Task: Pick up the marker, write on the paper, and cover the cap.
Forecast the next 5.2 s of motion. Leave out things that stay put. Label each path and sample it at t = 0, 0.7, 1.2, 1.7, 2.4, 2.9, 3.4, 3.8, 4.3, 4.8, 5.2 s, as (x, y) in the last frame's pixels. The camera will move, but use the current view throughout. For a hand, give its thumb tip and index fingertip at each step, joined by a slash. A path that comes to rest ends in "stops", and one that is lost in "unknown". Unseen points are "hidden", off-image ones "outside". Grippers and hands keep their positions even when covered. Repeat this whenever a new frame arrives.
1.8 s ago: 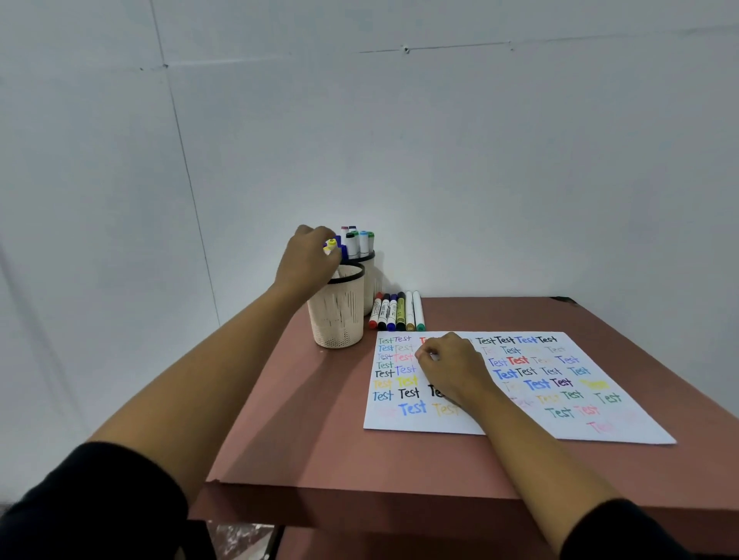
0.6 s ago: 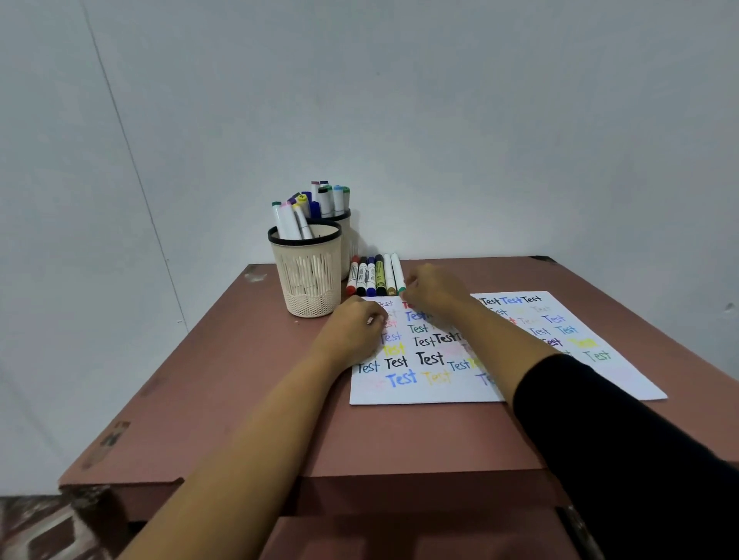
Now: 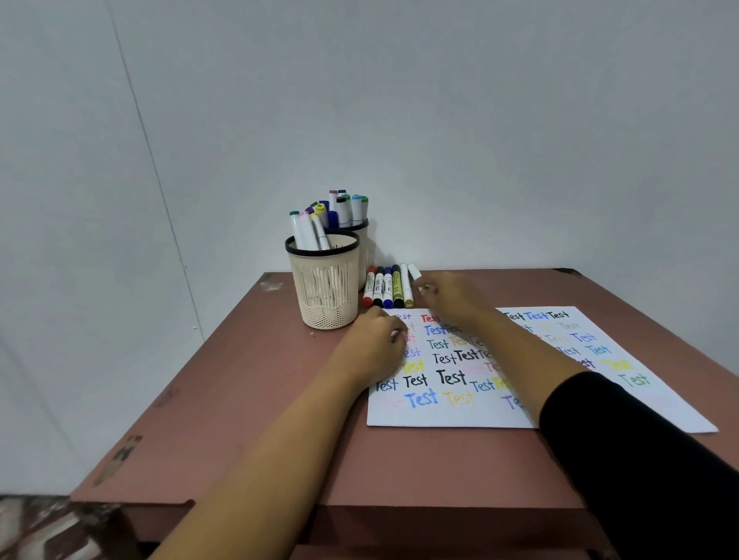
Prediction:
white marker with green ends: (419, 278) (453, 283) (450, 304) (460, 305) (454, 304) (465, 304) (529, 289) (535, 322) (531, 332) stops
left hand: (400, 326)/(406, 321) (402, 315)/(400, 289) (419, 320)/(414, 301) (413, 293)/(413, 273) (422, 327)/(417, 322) (432, 326)/(431, 313) (400, 334)/(407, 329) stops
right hand: (425, 286)/(415, 279) (509, 251)/(487, 265) (488, 270)/(468, 288) (459, 294)/(452, 304) (448, 317)/(428, 303) (444, 299)/(436, 305) (489, 280)/(504, 286) (481, 323)/(501, 335) (479, 349)/(503, 354) (481, 353)/(503, 357) (487, 353)/(509, 358)

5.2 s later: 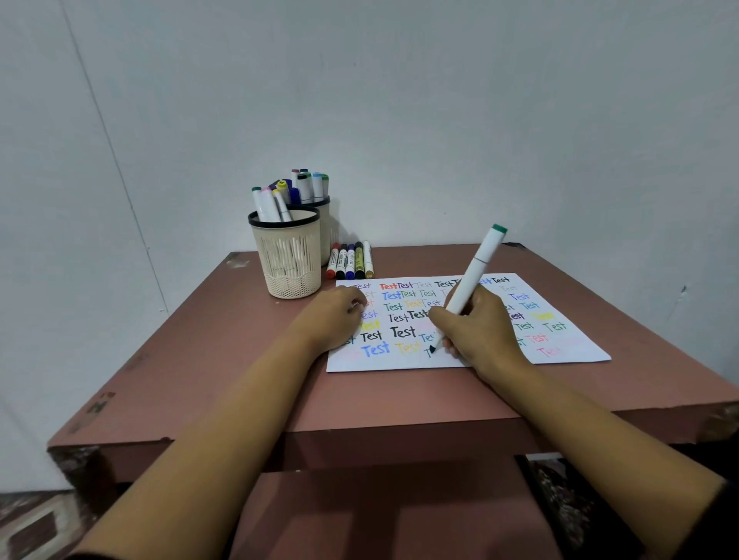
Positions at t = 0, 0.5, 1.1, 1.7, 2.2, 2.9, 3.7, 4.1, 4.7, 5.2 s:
white marker with green ends: (466, 288) (472, 283) (473, 283) (474, 283) (493, 277) (434, 247) (417, 262) (415, 265) (410, 258) (352, 258)
left hand: (356, 301)/(365, 300) (356, 301)/(365, 300) (357, 301)/(365, 300) (357, 300)/(365, 299) (356, 274)/(353, 278) (374, 290)/(371, 270) (381, 278)/(383, 277) (382, 280)/(382, 282) (378, 270)/(381, 269) (338, 232)/(337, 237)
right hand: (432, 309)/(450, 310) (435, 306)/(455, 310) (438, 305)/(456, 311) (442, 304)/(459, 309) (450, 276)/(469, 298) (408, 241)/(402, 266) (392, 250)/(391, 274) (387, 255)/(388, 274) (385, 246)/(382, 264) (409, 281)/(404, 295)

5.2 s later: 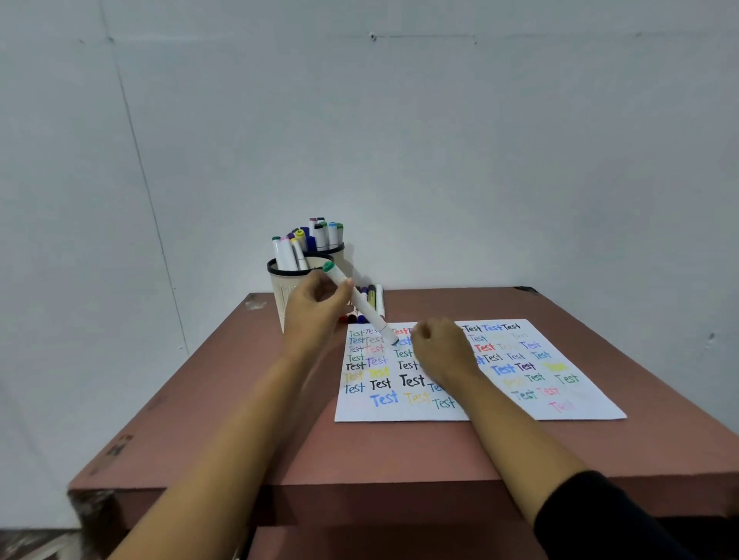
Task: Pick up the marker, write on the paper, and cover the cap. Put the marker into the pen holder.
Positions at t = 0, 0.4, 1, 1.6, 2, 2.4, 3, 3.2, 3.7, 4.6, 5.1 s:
white marker with green ends: (361, 305) (321, 208) (304, 242) (299, 252) stops
white marker with ochre ends: (380, 300) (380, 300) (380, 300) (380, 300) (380, 300) (380, 300) (391, 289) (412, 282) (418, 305) (411, 310) (448, 300)
left hand: (349, 280)/(348, 285) (306, 167)/(286, 152) (310, 245)/(301, 228) (373, 287)/(376, 287) (366, 329)/(370, 331) (367, 328)/(371, 331) (368, 326)/(370, 328) (367, 325)/(369, 328) (396, 328)/(388, 302) (400, 323)/(391, 319) (384, 325)/(379, 307)
right hand: (418, 326)/(414, 339) (411, 329)/(410, 335) (411, 327)/(407, 331) (409, 331)/(407, 333) (406, 330)/(406, 335) (382, 314)/(380, 302) (400, 294)/(394, 287) (423, 278)/(417, 267) (462, 278)/(460, 292) (413, 306)/(408, 310) (452, 288)/(447, 293)

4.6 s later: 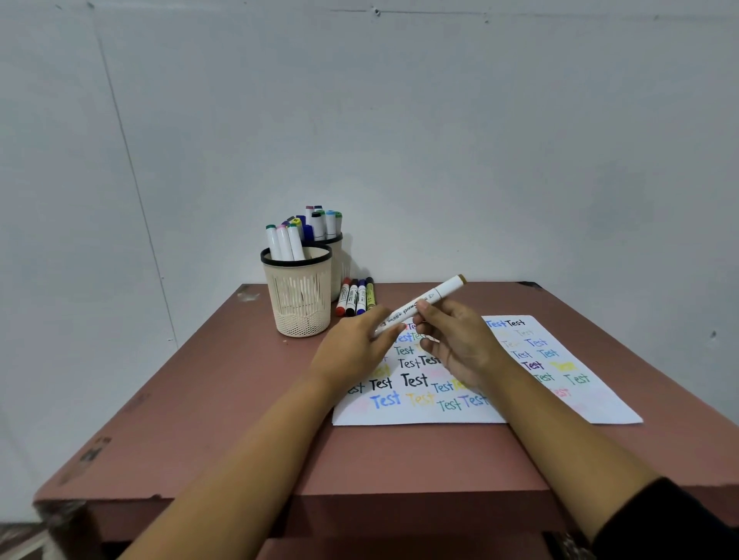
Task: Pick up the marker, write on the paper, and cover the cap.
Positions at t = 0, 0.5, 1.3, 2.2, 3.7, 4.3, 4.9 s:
white marker with ochre ends: (416, 307) (456, 297) (564, 328) (554, 340) (553, 338) (554, 337) (563, 336)
left hand: (403, 320)/(392, 316) (385, 322)/(380, 303) (373, 338)/(383, 337) (371, 339)/(382, 339) (373, 340)/(383, 338) (373, 340)/(383, 338) (372, 335)/(375, 323)
right hand: (417, 302)/(412, 307) (458, 284)/(453, 289) (501, 341)/(525, 349) (504, 361)/(518, 367) (511, 358)/(515, 363) (514, 356)/(519, 364) (521, 354)/(531, 362)

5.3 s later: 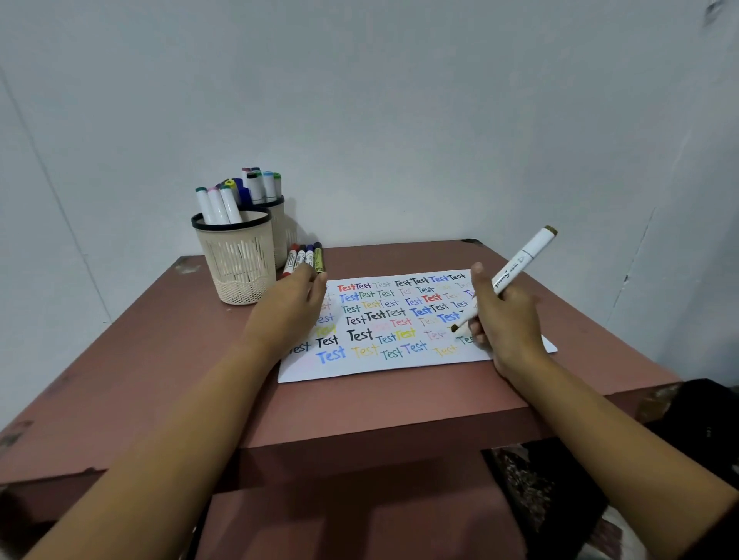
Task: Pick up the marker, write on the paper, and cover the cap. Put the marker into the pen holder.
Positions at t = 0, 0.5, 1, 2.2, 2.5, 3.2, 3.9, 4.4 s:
white marker with ochre ends: (505, 278) (451, 238) (396, 257) (394, 267) (385, 261) (287, 198) (231, 195) (236, 197)
left hand: (323, 271)/(313, 288) (351, 295)/(347, 273) (354, 291)/(349, 283) (358, 280)/(363, 285) (351, 271)/(354, 277) (269, 148)/(254, 128) (232, 166)/(226, 157) (270, 178)/(272, 170)
right hand: (475, 262)/(481, 298) (419, 232)/(412, 263) (373, 252)/(373, 273) (358, 264)/(361, 280) (359, 252)/(361, 264) (370, 296)/(367, 297) stops

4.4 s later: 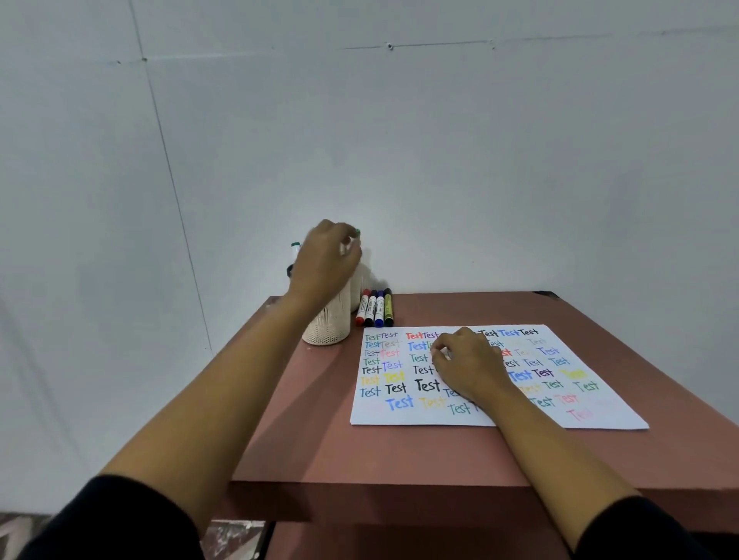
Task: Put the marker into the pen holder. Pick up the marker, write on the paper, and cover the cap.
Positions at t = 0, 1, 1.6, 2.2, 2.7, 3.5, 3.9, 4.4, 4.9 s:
yellow-green marker with black cap: (388, 307) (388, 307) (386, 304) (404, 296) (415, 307) (425, 322) (420, 322) (458, 313) (419, 356)
left hand: (354, 239)/(355, 232) (383, 342)/(388, 341) (385, 343)/(390, 344) (386, 342)/(388, 341) (400, 333)/(390, 312) (407, 335)/(404, 327) (409, 337)/(409, 327) (372, 342)/(376, 333) (374, 348)/(378, 341)
right hand: (437, 345)/(432, 346) (396, 324)/(396, 318) (399, 310)/(389, 304) (423, 301)/(422, 301) (461, 279)/(454, 297) (414, 312)/(416, 330) (415, 310)/(415, 324) (423, 313)/(439, 318) (398, 376)/(414, 379)

